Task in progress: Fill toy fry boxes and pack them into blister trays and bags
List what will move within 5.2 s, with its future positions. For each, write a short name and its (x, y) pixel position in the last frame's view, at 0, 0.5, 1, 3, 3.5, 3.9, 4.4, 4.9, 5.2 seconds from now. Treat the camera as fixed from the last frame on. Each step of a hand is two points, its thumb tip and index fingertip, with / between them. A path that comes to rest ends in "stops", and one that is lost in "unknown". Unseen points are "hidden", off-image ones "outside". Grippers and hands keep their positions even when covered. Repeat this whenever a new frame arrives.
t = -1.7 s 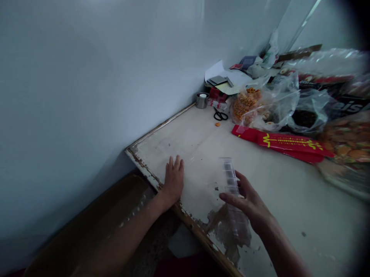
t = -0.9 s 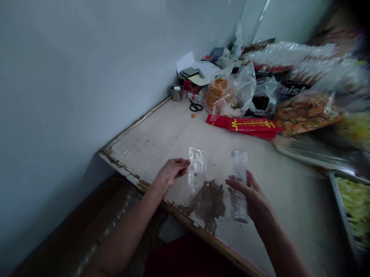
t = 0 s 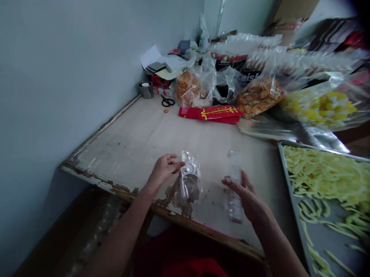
stack of clear blister trays: (235, 187) (232, 195) (267, 202) hidden hidden (275, 202) outside (341, 228) (284, 203)
clear blister tray: (191, 177) (180, 181) (180, 181) hidden hidden hidden hidden hidden hidden
clear blister tray: hidden (219, 177) (223, 202) (223, 202) (223, 202) (223, 202) hidden hidden hidden
clear blister tray: hidden hidden hidden hidden hidden (246, 176) (247, 196) (229, 204) (229, 204)
left hand: (187, 164)/(180, 160) (234, 177)/(223, 181) (220, 174)/(208, 160) (230, 211)/(232, 206) (236, 211)/(236, 210) (291, 184)/(276, 187) (282, 179)/(259, 179) (259, 232)/(256, 218) (240, 225)/(239, 211)
right hand: (225, 177)/(230, 167) (218, 188)/(227, 167) (262, 193)/(265, 181) unknown

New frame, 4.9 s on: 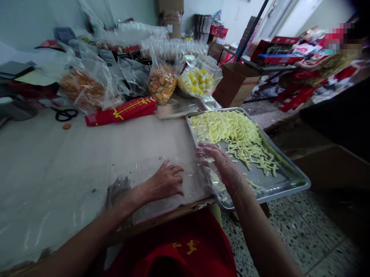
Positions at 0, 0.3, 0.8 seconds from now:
stack of clear blister trays: (207, 163) (188, 164) hidden
left hand: (183, 195)/(181, 185) (169, 201)/(169, 189) (167, 201)/(166, 189)
right hand: (205, 148)/(199, 147) (179, 159)/(185, 148) (187, 171)/(185, 161)

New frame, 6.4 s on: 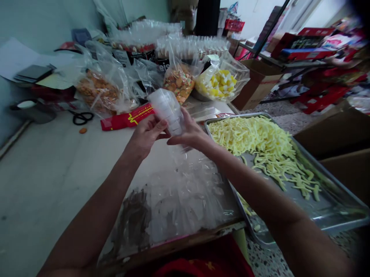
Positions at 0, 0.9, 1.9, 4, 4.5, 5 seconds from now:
stack of clear blister trays: (168, 112) (186, 116) (153, 128) (40, 131) (64, 135) (86, 137)
clear blister tray: hidden hidden hidden hidden (43, 145) (70, 159)
left hand: (163, 119)/(162, 124) (139, 144)/(136, 145) (112, 144)/(106, 146) (37, 141)/(33, 146) (54, 148)/(49, 150) (49, 147)/(46, 157)

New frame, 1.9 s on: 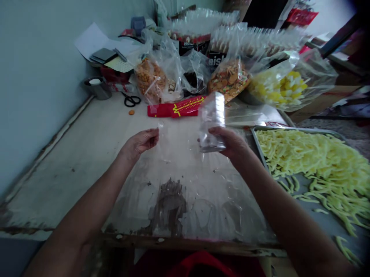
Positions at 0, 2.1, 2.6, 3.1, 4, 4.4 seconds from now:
stack of clear blister trays: (212, 122) (118, 106) (134, 113) (149, 119) (86, 109) (123, 102)
clear blister tray: hidden hidden (116, 119) (126, 135) hidden hidden
clear blister tray: hidden hidden hidden hidden (69, 107) (93, 139)
left hand: (161, 130)/(156, 130) (117, 114)/(112, 118) (123, 122)/(118, 124) (114, 121)/(110, 129) (75, 102)/(73, 110) (77, 124)/(73, 125)
right hand: (208, 131)/(204, 128) (118, 141)/(137, 101) unknown

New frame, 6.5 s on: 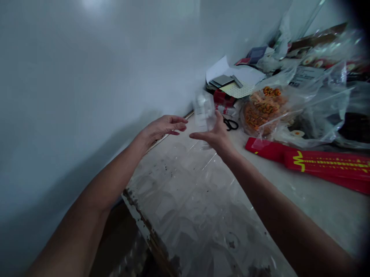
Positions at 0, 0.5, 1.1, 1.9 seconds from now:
stack of clear blister trays: (205, 119) (179, 116) (245, 128) (278, 137)
clear blister tray: hidden (172, 112) (164, 124) (167, 133)
left hand: (186, 128)/(186, 126) (174, 113)/(169, 116) (167, 118)/(162, 118) (165, 129)/(170, 125)
right hand: (191, 136)/(212, 110) (163, 139)/(185, 111) (235, 139)/(234, 131) (266, 146)/(263, 139)

